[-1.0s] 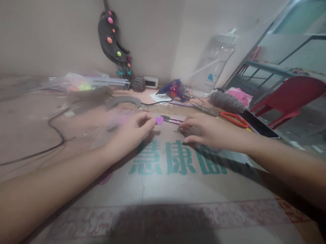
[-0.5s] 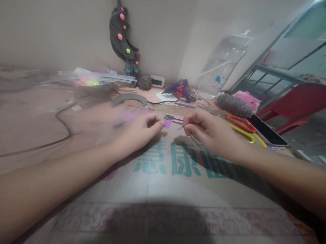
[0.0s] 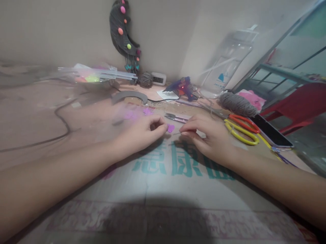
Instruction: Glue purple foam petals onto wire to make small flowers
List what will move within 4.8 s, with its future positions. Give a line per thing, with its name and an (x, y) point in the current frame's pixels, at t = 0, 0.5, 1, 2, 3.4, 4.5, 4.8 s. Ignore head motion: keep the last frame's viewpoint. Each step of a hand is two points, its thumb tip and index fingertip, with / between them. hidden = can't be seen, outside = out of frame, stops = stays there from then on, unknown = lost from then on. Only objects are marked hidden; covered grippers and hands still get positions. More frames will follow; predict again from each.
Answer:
purple foam flower piece: (171, 128) (172, 130) (174, 136) (172, 132) (172, 133) (172, 129) (173, 129)
left hand: (167, 127)/(166, 134) (168, 129)/(166, 136) (170, 134)/(168, 141) (167, 130)/(173, 132) (171, 131)/(177, 132) (172, 130)/(175, 128) (169, 130)/(174, 128)

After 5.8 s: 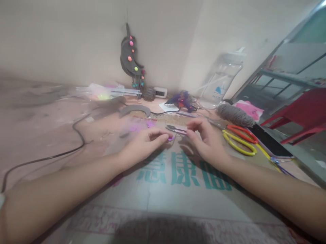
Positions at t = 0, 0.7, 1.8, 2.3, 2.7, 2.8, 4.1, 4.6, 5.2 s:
gray yarn strand: (176, 135) (178, 133) (173, 136) (175, 147) (175, 146) (176, 139) (180, 136) (182, 140) (181, 146)
pink thread snips: (178, 130) (178, 130) (178, 130) (178, 130) (178, 130) (178, 130) (190, 127) (208, 110) (201, 124)
left hand: (171, 137)/(173, 138) (169, 136)/(168, 138) (172, 141)/(169, 146) (174, 144)/(170, 148) (171, 143)/(170, 146) (171, 142)/(169, 145) (167, 137)/(164, 140) stops
right hand: (189, 131)/(187, 127) (185, 137)/(181, 134) (173, 149)/(171, 141) (173, 148)/(175, 145) (173, 150)/(174, 142) (180, 137)/(182, 132) (194, 128)/(182, 118) (206, 102)/(198, 106) (208, 125)/(200, 115)

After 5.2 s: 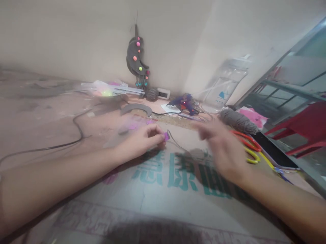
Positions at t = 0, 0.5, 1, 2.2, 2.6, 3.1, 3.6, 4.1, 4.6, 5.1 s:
purple foam flower piece: (166, 136) (166, 139) (167, 137) (167, 137) (167, 137) (167, 137) (168, 139) (169, 139) (170, 136) (173, 142)
gray yarn strand: (181, 147) (172, 135) (175, 138) (174, 136) (173, 135) (175, 138) (174, 137) (184, 144) (177, 134) (174, 137)
pink thread snips: (203, 125) (182, 142) (185, 139) (182, 141) (180, 141) (184, 140) (181, 141) (188, 124) (193, 128) (193, 128)
left hand: (167, 137)/(164, 140) (165, 138)/(162, 140) (166, 138)/(163, 141) (167, 137)/(163, 141) (167, 138)/(163, 142) (168, 137)/(164, 142) (168, 139)/(165, 144) (169, 140)/(165, 142) (169, 138)/(166, 140) (172, 144)/(169, 147)
right hand: (210, 127)/(203, 116) (185, 142)/(180, 139) (188, 141)/(181, 139) (186, 143)/(179, 142) (183, 143)/(178, 142) (187, 142)/(181, 142) (183, 143)/(179, 143) (192, 127)/(185, 119) (179, 145)/(178, 150) (175, 145)/(175, 149)

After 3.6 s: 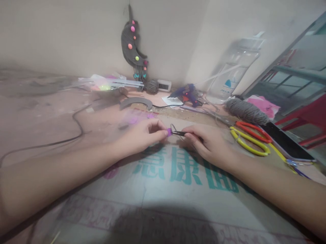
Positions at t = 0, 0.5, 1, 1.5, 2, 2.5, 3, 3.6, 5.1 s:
purple foam flower piece: (169, 132) (170, 133) (172, 129) (174, 135) (174, 138) (173, 138) (173, 139) (175, 135) (173, 139)
gray yarn strand: (175, 129) (187, 137) (179, 127) (175, 130) (171, 146) (174, 148) (173, 149) (170, 147) (171, 138)
pink thread snips: (183, 134) (190, 116) (197, 119) stops
left hand: (169, 132)/(166, 137) (170, 133)/(166, 136) (171, 131)/(167, 133) (173, 138)/(170, 141) (168, 138)/(175, 131) (172, 139)/(171, 142) (171, 138)/(169, 142) (167, 129)/(169, 139) (170, 142)/(166, 146)
right hand: (186, 135)/(181, 136) (196, 119)/(188, 111) (181, 138)/(180, 143) (177, 138)/(176, 142) (178, 140)/(177, 145) (177, 140)/(177, 143) (176, 142)/(176, 145) (179, 139)/(179, 142) (175, 142)/(174, 142)

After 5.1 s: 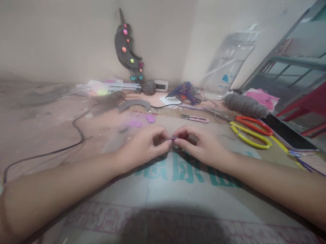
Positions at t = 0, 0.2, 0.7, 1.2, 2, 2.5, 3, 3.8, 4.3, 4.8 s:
gray yarn strand: (170, 138) (170, 139) (171, 137) (182, 141) (179, 142) (174, 145) (172, 132) stops
left hand: (169, 142)/(167, 146) (169, 143)/(165, 147) (169, 141)/(166, 145) (168, 136)/(165, 141) (167, 137)/(165, 141) (169, 138)/(165, 142) (169, 130)/(164, 143) stops
right hand: (175, 141)/(174, 142) (175, 142)/(174, 143) (174, 141)/(171, 136) (187, 124)/(186, 130) (181, 129)/(185, 141) (174, 138)/(175, 140) (177, 133)/(177, 139) (177, 134)/(177, 140) stops

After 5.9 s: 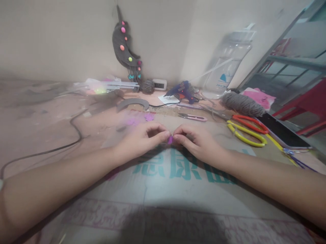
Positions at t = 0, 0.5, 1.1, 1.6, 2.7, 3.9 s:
purple foam flower piece: (170, 140) (170, 141) (169, 132) (166, 127) (173, 135) (168, 126)
gray yarn strand: (171, 146) (167, 146) (169, 139) (170, 135) (174, 144) (190, 137)
left hand: (170, 133)/(168, 140) (169, 132)/(168, 141) (167, 128)/(164, 136) (164, 123)/(159, 133) (170, 135)/(169, 140) (165, 126)/(161, 134)
right hand: (173, 136)/(175, 142) (173, 136)/(175, 143) (167, 149)/(167, 137) (177, 136)/(174, 135) (176, 132)/(175, 137) (184, 95)/(185, 91)

